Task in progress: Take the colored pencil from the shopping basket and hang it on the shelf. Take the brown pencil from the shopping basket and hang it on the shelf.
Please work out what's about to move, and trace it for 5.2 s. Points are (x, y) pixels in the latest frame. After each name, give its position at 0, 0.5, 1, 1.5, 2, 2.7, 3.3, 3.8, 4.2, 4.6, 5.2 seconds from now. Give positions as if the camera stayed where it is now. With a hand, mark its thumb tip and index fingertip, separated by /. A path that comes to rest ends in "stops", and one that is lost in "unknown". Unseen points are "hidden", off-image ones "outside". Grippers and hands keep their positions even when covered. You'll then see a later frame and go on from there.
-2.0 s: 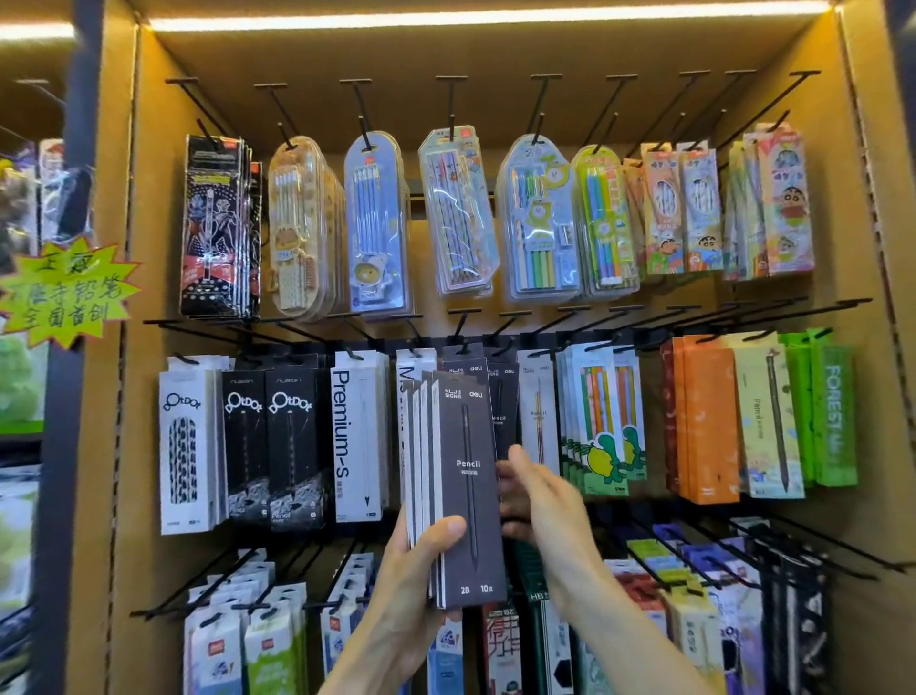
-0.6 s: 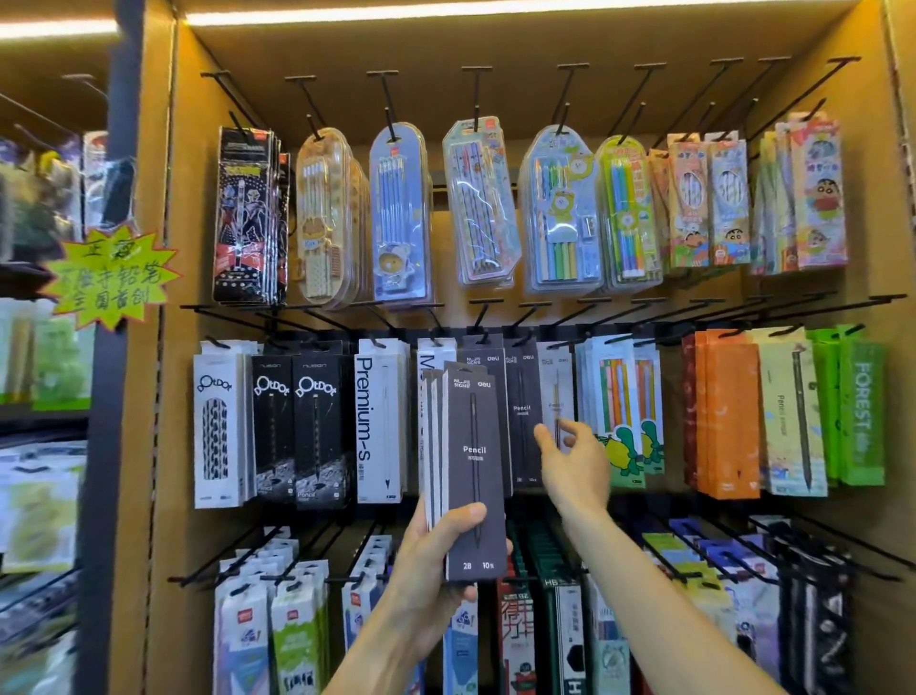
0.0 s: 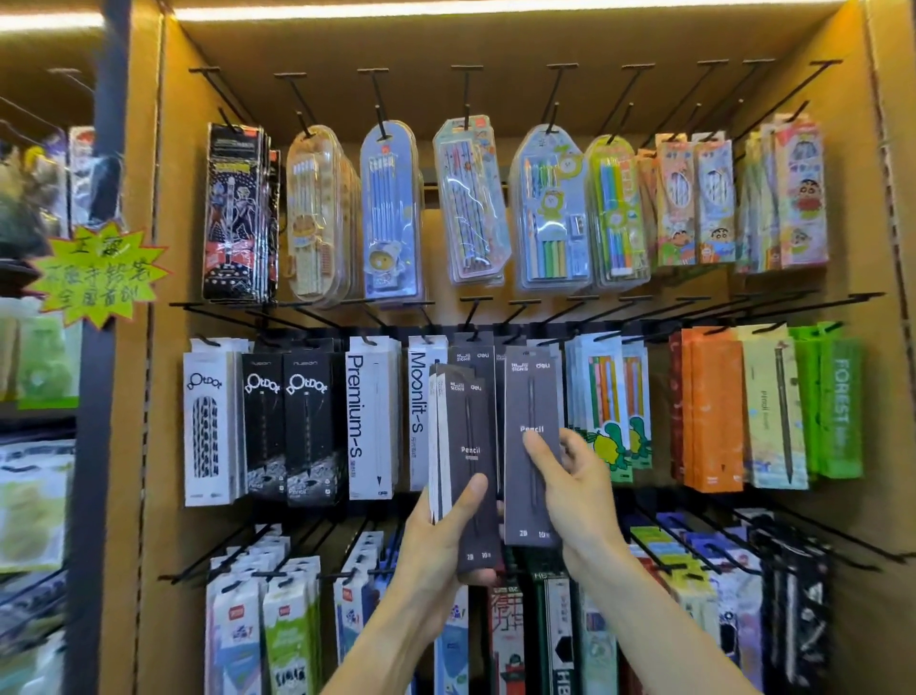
dark gray pencil box: (532, 446) (533, 417) (516, 406) hidden hidden hidden hidden hidden hidden hidden hidden
dark gray pencil box: (471, 470) (463, 469) (477, 468) (526, 445) (534, 409) (520, 372) hidden hidden hidden hidden hidden
dark gray pencil box: (442, 456) (431, 455) (446, 442) (467, 462) (460, 462) (491, 474) (538, 414) (537, 405) stops
left hand: (494, 480)/(487, 478) (478, 480)/(481, 485) (467, 467)/(491, 483) (470, 469)/(489, 473) (462, 472)/(479, 472) (496, 505)/(499, 483) (539, 442)/(545, 433) (515, 472)/(505, 441) outside outside unknown
right hand: (525, 432)/(525, 430) (529, 398)/(522, 402) (526, 422)/(528, 432) (535, 432)/(543, 428) (542, 387)/(551, 386) (532, 417)/(552, 413) (543, 393)/(542, 366) (521, 427)/(536, 390) outside outside unknown

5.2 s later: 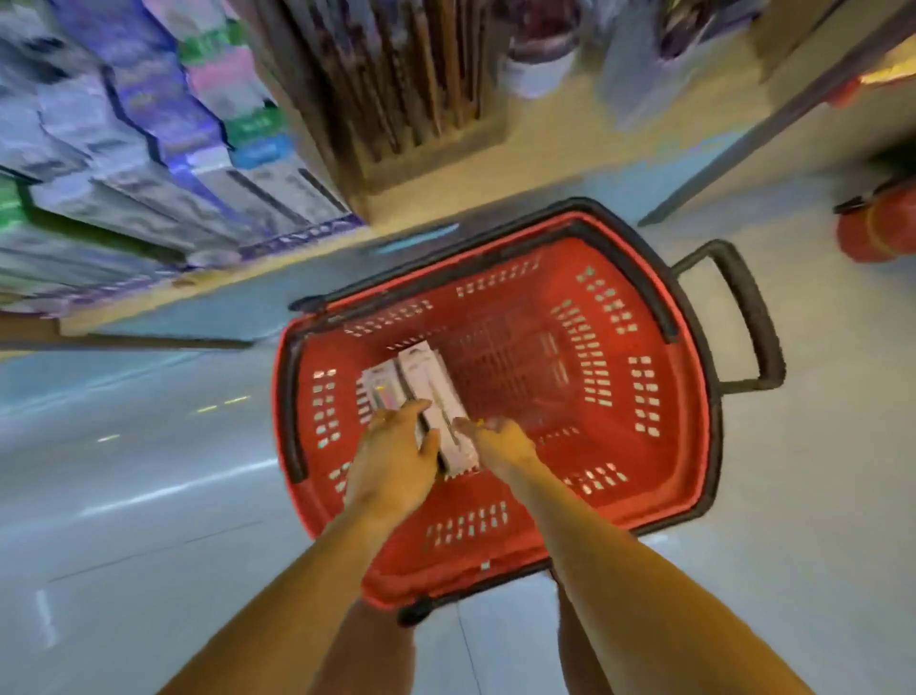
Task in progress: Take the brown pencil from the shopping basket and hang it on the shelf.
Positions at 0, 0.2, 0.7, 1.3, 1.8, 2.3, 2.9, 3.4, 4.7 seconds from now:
white pencil box: (437, 401) (437, 401) (435, 400) (454, 412) hidden hidden hidden hidden hidden
left hand: (432, 431)/(426, 403) (427, 412)/(424, 388) (418, 418)/(412, 384) (411, 417)/(403, 390) unknown
right hand: (448, 419)/(467, 440) (443, 388)/(446, 406) (418, 409)/(453, 404) (445, 417)/(476, 409) unknown

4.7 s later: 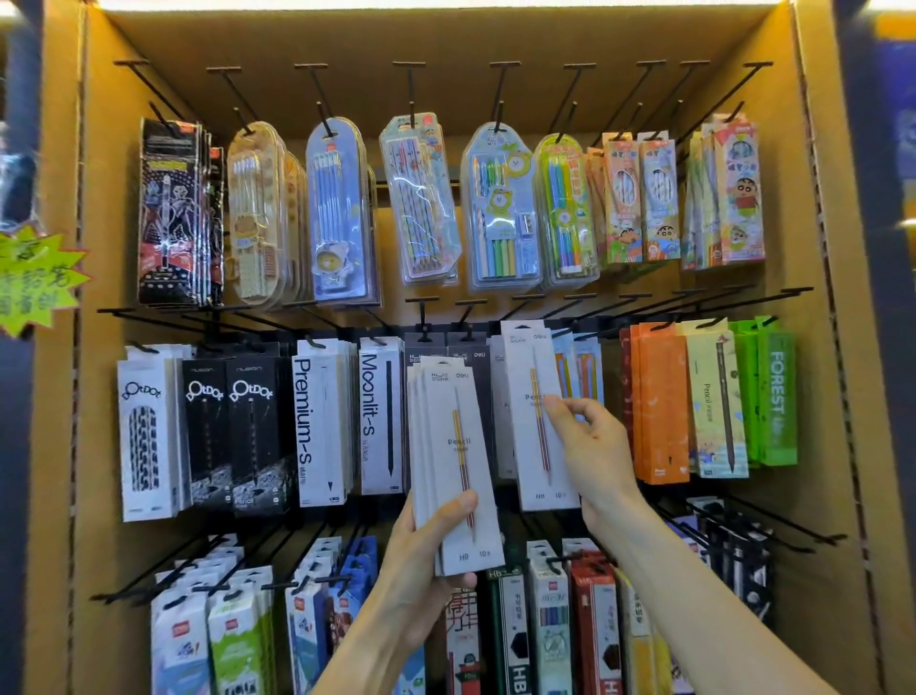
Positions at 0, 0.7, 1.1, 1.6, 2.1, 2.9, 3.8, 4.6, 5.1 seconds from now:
white pencil box: (540, 416) (510, 408) (510, 408) (510, 408) hidden hidden hidden hidden hidden
white pencil box: (462, 467) (466, 468) (509, 474) (542, 413) (516, 412) (505, 411) hidden hidden hidden
white pencil box: (425, 461) (428, 463) (475, 464) (474, 468) (476, 473) (546, 414) (515, 344) hidden hidden
white pencil box: (415, 456) (421, 458) (455, 457) (441, 456) (446, 450) (471, 467) (508, 459) (517, 392) (512, 410)
left hand: (486, 504)/(473, 487) (486, 508)/(476, 487) (525, 504)/(508, 488) (484, 481)/(484, 476) (465, 469)/(484, 464) (477, 473)/(485, 475) (511, 489)/(512, 472) (531, 464)/(510, 434) (497, 495)/(493, 452)
right hand: (547, 392)/(545, 405) (528, 403)/(545, 412) (519, 451)/(505, 463) (547, 390)/(541, 398) (521, 402)/(519, 419) (554, 401)/(559, 397) (524, 423)/(546, 419) (499, 398)/(528, 371) (502, 421)/(519, 392)

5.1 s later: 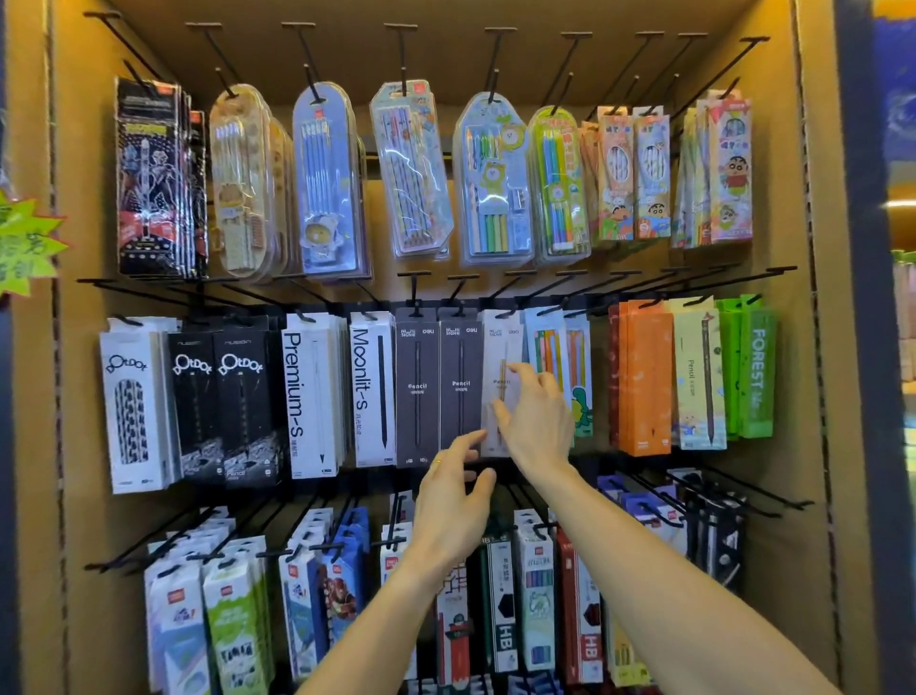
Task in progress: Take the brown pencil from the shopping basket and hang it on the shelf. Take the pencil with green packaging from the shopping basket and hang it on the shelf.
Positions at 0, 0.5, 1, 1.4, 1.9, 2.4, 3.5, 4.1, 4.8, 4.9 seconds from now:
white pencil box: hidden hidden outside outside outside outside (547, 578) (531, 383) (522, 370) hidden
white pencil box: hidden hidden hidden hidden hidden outside (497, 581) (489, 428) (497, 404) (500, 408)
left hand: (487, 465)/(484, 425) outside outside outside outside outside (502, 586)/(501, 555) (480, 431)/(476, 408) (489, 410)/(489, 388) (493, 412)/(494, 393)
right hand: (492, 395)/(509, 367) outside outside outside outside outside (548, 590)/(534, 578) (532, 381)/(523, 390) (512, 389)/(502, 407) (526, 390)/(524, 399)

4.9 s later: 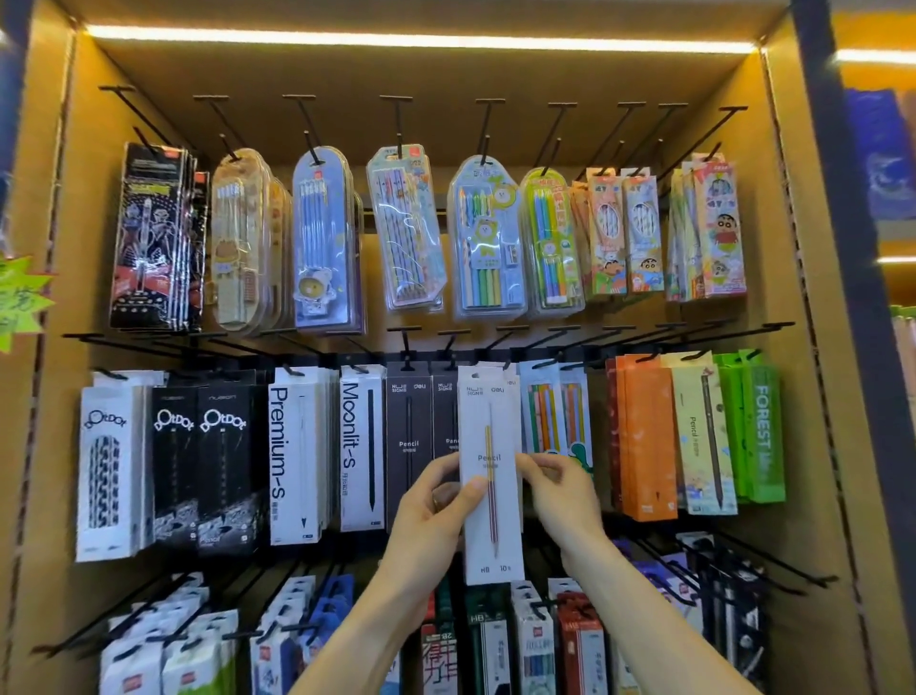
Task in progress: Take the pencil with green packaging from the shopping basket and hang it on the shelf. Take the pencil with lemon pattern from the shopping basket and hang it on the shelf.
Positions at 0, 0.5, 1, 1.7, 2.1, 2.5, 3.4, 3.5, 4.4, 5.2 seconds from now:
white pencil box: (491, 473) (519, 459) (528, 452) (501, 440) (509, 444) stops
left hand: (483, 477)/(485, 455) (513, 461)/(505, 434) (513, 461)/(493, 421) (493, 491)/(485, 451) (494, 677)/(491, 617) outside unknown
right hand: (520, 450)/(519, 459) (525, 446)/(541, 431) (535, 436)/(548, 424) (507, 443)/(522, 432) (521, 663)/(536, 639) outside unknown

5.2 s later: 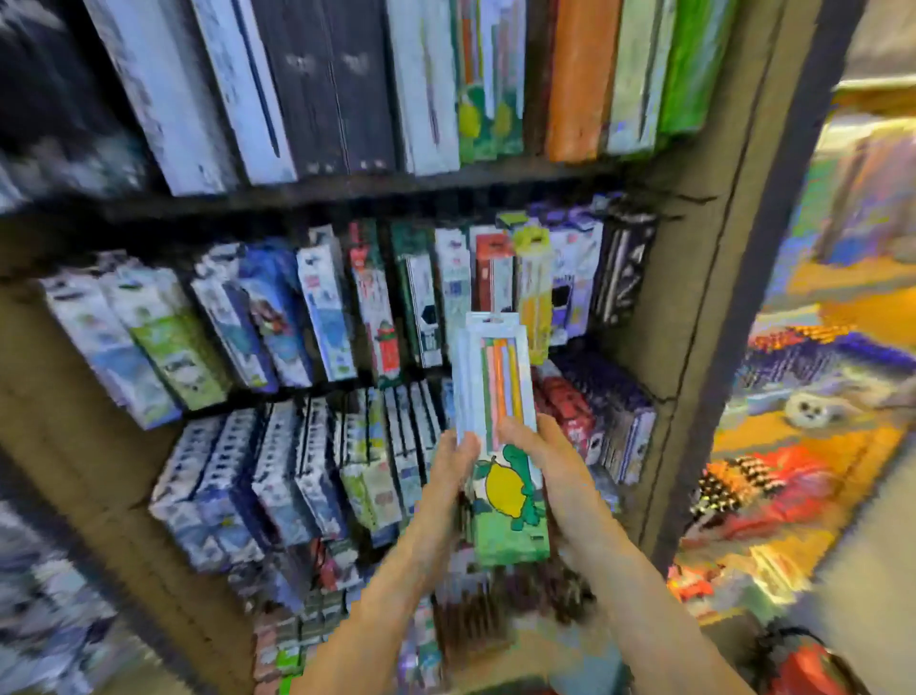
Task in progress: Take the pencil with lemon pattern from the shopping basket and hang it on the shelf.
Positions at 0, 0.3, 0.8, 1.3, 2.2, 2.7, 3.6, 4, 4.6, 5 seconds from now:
lemon pattern pencil box: (501, 437) (536, 267) (589, 123) outside (530, 8) outside outside hidden hidden hidden
lemon pattern pencil box: hidden (464, 250) (476, 196) (466, 92) (481, 34) (498, 69) (555, 50) (521, 37) outside outside
lemon pattern pencil box: hidden hidden hidden hidden hidden (442, 39) (451, 70) (457, 80) (503, 97) (564, 46)
lemon pattern pencil box: hidden hidden hidden hidden hidden hidden (399, 1) (408, 27) (443, 83) (453, 71)
left hand: (461, 449)/(459, 445) (456, 286)/(454, 283) (491, 208)/(454, 196) (473, 116)/(453, 94) (494, 27)/(448, 32) (489, 33)/(441, 47) (447, 7)/(423, 45) (460, 15)/(430, 49) (457, 52)/(451, 63) (460, 9)/(435, 42)
right hand: (495, 428)/(496, 429) (511, 268)/(522, 256) (534, 185)/(539, 188) (564, 25)/(579, 30) (535, 49)/(538, 66) (505, 45)/(507, 63) (570, 15)/(571, 31) (529, 31)/(539, 44) (520, 47)/(521, 59) outside

